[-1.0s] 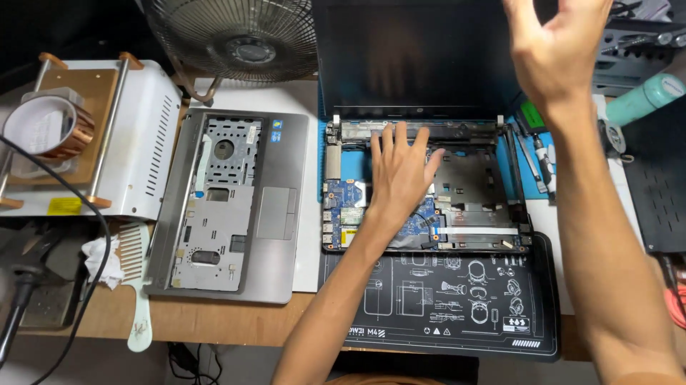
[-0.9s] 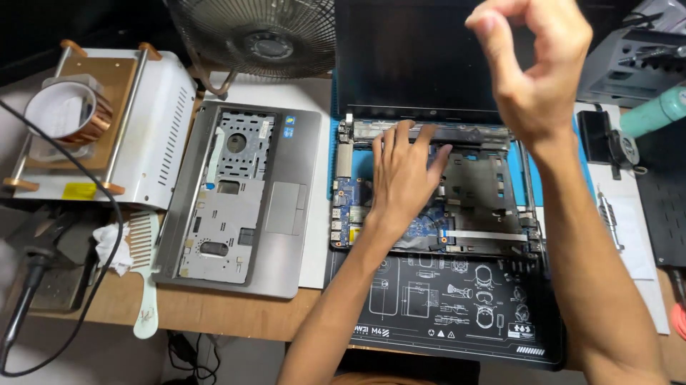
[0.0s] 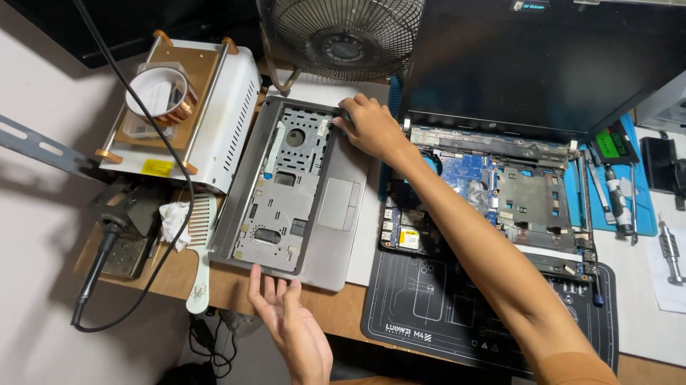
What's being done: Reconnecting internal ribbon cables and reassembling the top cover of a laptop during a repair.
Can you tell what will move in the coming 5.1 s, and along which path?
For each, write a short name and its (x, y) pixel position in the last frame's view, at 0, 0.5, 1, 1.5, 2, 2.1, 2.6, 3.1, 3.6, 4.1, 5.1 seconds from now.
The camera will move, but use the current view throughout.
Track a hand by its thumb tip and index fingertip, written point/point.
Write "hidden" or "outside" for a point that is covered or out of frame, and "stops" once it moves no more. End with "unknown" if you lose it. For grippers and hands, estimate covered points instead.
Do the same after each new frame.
silver laptop top cover with touchpad: (294, 194) (301, 196) (279, 208) (378, 244) (487, 217) (496, 211) (503, 199) (500, 198) (495, 198) (492, 198) (487, 197)
left hand: (293, 283)/(254, 266) (291, 293)/(246, 275) (247, 316)/(173, 314) (283, 283)/(267, 254) (404, 217)/(406, 202) (413, 207)/(417, 194) (426, 190)/(428, 179) (422, 190)/(424, 177) (418, 196)/(417, 178) (395, 199)/(394, 174) (394, 224)/(382, 227)
right hand: (336, 120)/(345, 110) (334, 110)/(342, 110) (365, 128)/(372, 127) (492, 236)/(492, 216) (584, 255)/(592, 237) (594, 249)/(599, 236) (592, 236)/(600, 225) (589, 233)/(599, 218) (581, 236)/(600, 218) (580, 237)/(601, 219) (574, 240)/(601, 220)

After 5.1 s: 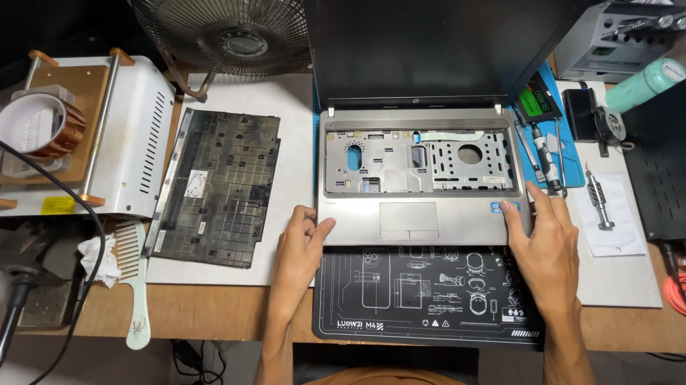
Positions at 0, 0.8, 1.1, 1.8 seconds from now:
left hand: (331, 220)/(320, 225) (330, 224)/(325, 215) (331, 218)/(334, 219) (330, 214)/(332, 210)
right hand: (506, 206)/(530, 182) (466, 217)/(487, 185) (394, 248)/(389, 224) (395, 237)/(387, 231)

